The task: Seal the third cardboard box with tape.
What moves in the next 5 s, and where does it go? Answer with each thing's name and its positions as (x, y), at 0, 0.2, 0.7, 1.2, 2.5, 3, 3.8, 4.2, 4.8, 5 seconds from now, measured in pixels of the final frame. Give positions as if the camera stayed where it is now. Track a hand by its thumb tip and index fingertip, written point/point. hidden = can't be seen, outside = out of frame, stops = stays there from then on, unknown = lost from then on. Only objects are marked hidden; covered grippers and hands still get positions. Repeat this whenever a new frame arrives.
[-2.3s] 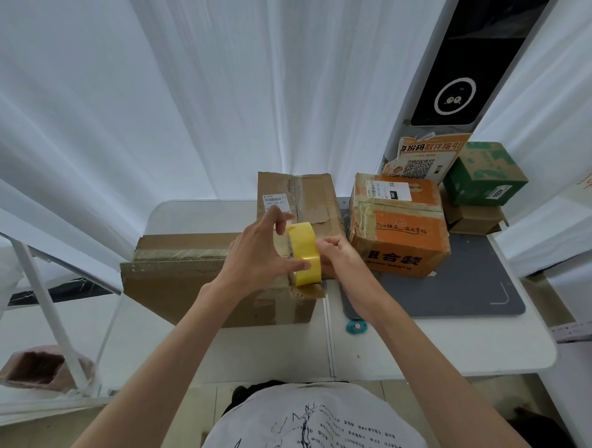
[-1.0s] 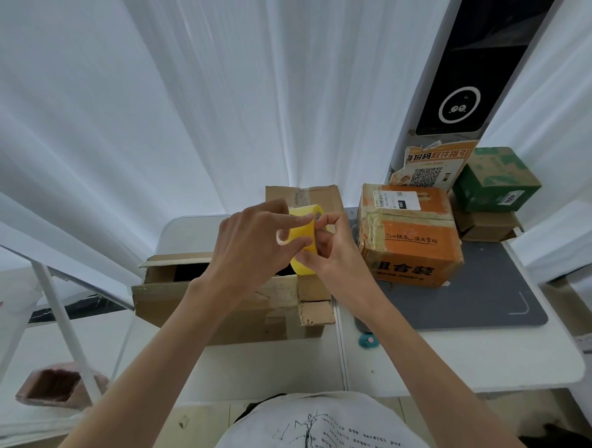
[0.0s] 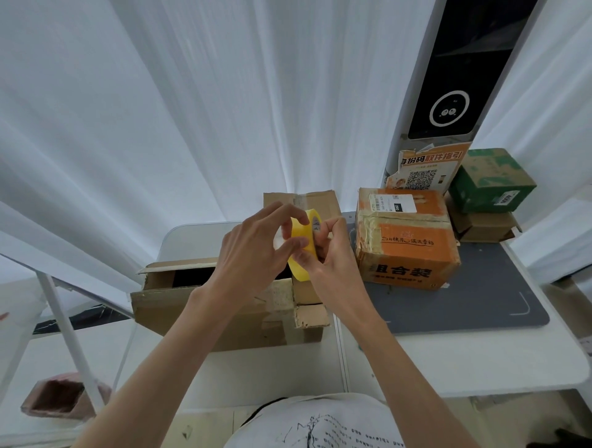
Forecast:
yellow roll of packing tape: (303, 244) (305, 248) (307, 247) (306, 253) (313, 246) (315, 240) (316, 235) stops
left hand: (306, 236)/(305, 224) (307, 238)/(306, 227) (308, 240)/(308, 228) (304, 247)/(305, 234) (296, 229)/(294, 224) (296, 228)/(292, 240) (299, 234)/(307, 232) (304, 236)/(303, 230) (303, 231)/(295, 239) (303, 232)/(295, 239)
right hand: (291, 243)/(317, 238) (294, 246)/(319, 242) (293, 247)/(318, 242) (294, 254)/(317, 248) (305, 254)/(330, 214) (297, 259)/(325, 217) (304, 255)/(330, 215) stops

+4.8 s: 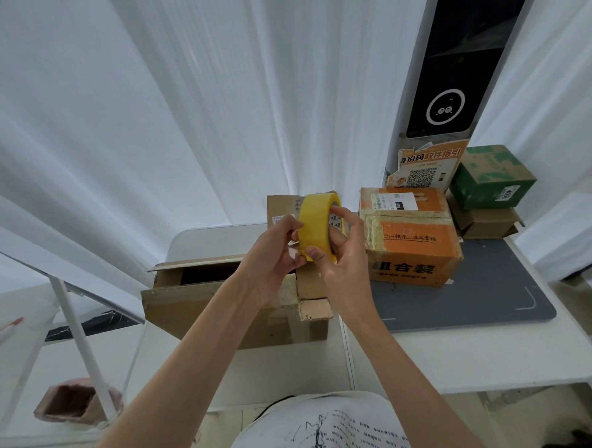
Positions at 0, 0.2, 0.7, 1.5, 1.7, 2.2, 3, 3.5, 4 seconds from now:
yellow roll of packing tape: (319, 228) (319, 228) (320, 229) (319, 231) (326, 235) (325, 238) (325, 240) (319, 235) (309, 234)
left hand: (304, 225)/(297, 232) (305, 226)/(297, 233) (305, 234)/(304, 230) (308, 225)/(306, 233) (304, 224)/(295, 206) (308, 226)/(303, 224) (309, 229)/(301, 222) (305, 219)/(307, 228) (292, 225)/(297, 236)

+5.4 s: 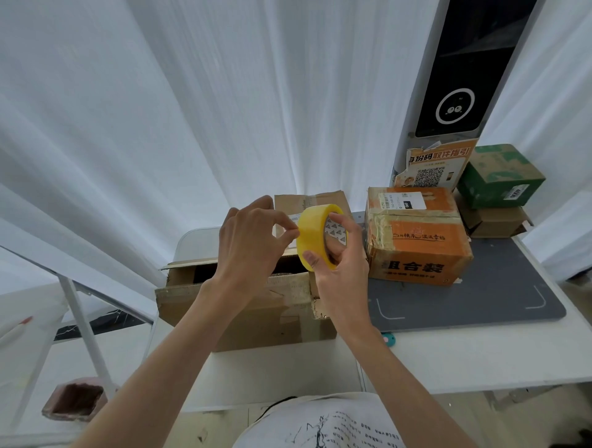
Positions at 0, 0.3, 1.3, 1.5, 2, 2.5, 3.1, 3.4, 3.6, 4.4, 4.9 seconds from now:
yellow roll of packing tape: (321, 237) (322, 238) (317, 249) (320, 247) (324, 247) (342, 249) (334, 242) (332, 240) (332, 239) (339, 234) (340, 233)
left hand: (302, 223)/(295, 223) (301, 223)/(294, 226) (318, 238)/(305, 222) (313, 231)/(307, 226) (315, 213)/(314, 217) (332, 229)/(326, 218) (312, 203)/(310, 208) (309, 203)/(307, 206) (309, 203)/(305, 206) (341, 235)/(334, 230) (350, 229)/(328, 207)
right hand: (302, 249)/(328, 214) (301, 252)/(325, 216) (304, 250)/(315, 227) (307, 250)/(319, 227) (313, 256)/(337, 236) (336, 238)/(343, 229) (332, 221)/(338, 214) (332, 225)/(335, 217) (332, 224)/(336, 216) (355, 227)/(349, 208) (352, 231)/(354, 210)

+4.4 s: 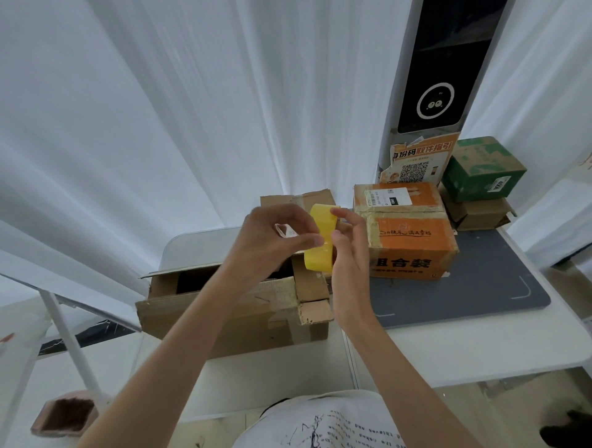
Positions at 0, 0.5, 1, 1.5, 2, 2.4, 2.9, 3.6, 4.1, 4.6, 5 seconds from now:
yellow roll of packing tape: (320, 238) (322, 236) (316, 242) (325, 248) (318, 247) (317, 250) (313, 248) (333, 236) (340, 237) (342, 239) (343, 242)
left hand: (321, 239)/(313, 235) (331, 232)/(308, 211) (325, 252)/(330, 220) (342, 275)/(332, 216) (334, 277)/(327, 217) (335, 275)/(323, 216) (326, 265)/(321, 210) (321, 238)/(322, 222) (322, 237)/(320, 222) (307, 241)/(315, 224) (306, 245)/(320, 223)
right hand: (336, 230)/(329, 210) (334, 234)/(334, 212) (324, 240)/(330, 223) (337, 233)/(332, 235) (331, 246)/(319, 236) (328, 242)/(317, 238) (322, 243)/(313, 228) (327, 231)/(323, 219) (325, 234)/(328, 222) (315, 232)/(324, 224) (314, 234)/(319, 227)

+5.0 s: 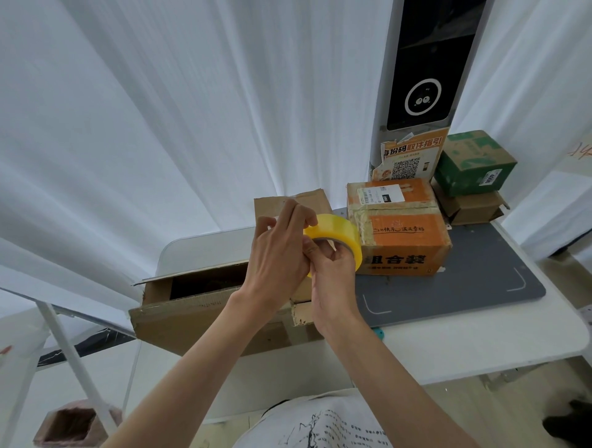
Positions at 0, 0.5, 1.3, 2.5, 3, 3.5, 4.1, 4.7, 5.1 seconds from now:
yellow roll of packing tape: (331, 242) (331, 246) (328, 253) (327, 257) (324, 259) (321, 260) (325, 254) (326, 253) (329, 251)
left hand: (296, 246)/(308, 224) (295, 254)/(311, 224) (290, 260)/(307, 231) (293, 260)/(306, 235) (293, 259)/(305, 234) (288, 265)/(299, 246) (291, 258)/(304, 230) (305, 234)/(306, 234) (304, 230)/(303, 233)
right hand: (302, 235)/(307, 227) (302, 237)/(304, 231) (299, 243)/(300, 237) (300, 244)/(300, 239) (300, 245)/(300, 239) (297, 246)/(294, 242) (295, 244)/(299, 238) (293, 250)/(298, 248) (294, 249)/(300, 249)

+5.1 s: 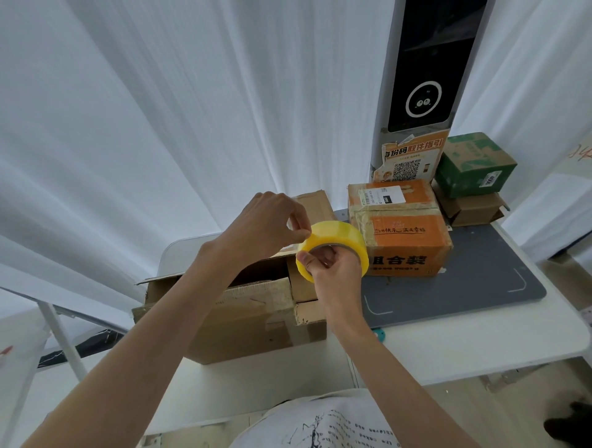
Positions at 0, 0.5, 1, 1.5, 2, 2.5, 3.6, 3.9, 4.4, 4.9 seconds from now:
yellow roll of packing tape: (332, 250) (330, 250) (326, 253) (328, 256) (321, 259) (317, 260) (300, 251) (304, 253) (313, 260) (313, 258)
left hand: (307, 229)/(306, 233) (306, 235)/(302, 234) (301, 231)/(309, 222) (308, 232)/(306, 232) (304, 235)/(302, 235) (310, 231)/(303, 231) (277, 196)/(266, 198) (278, 191)/(266, 193) (302, 232)/(283, 204) (292, 212)/(262, 192)
right hand: (297, 248)/(303, 248) (296, 249)/(302, 251) (297, 242)/(302, 241) (297, 246)/(303, 247) (303, 247)/(300, 242) (316, 237)/(302, 238) (290, 241)/(284, 248) (291, 235)/(288, 243) (314, 230)/(306, 257) (309, 237)/(313, 236)

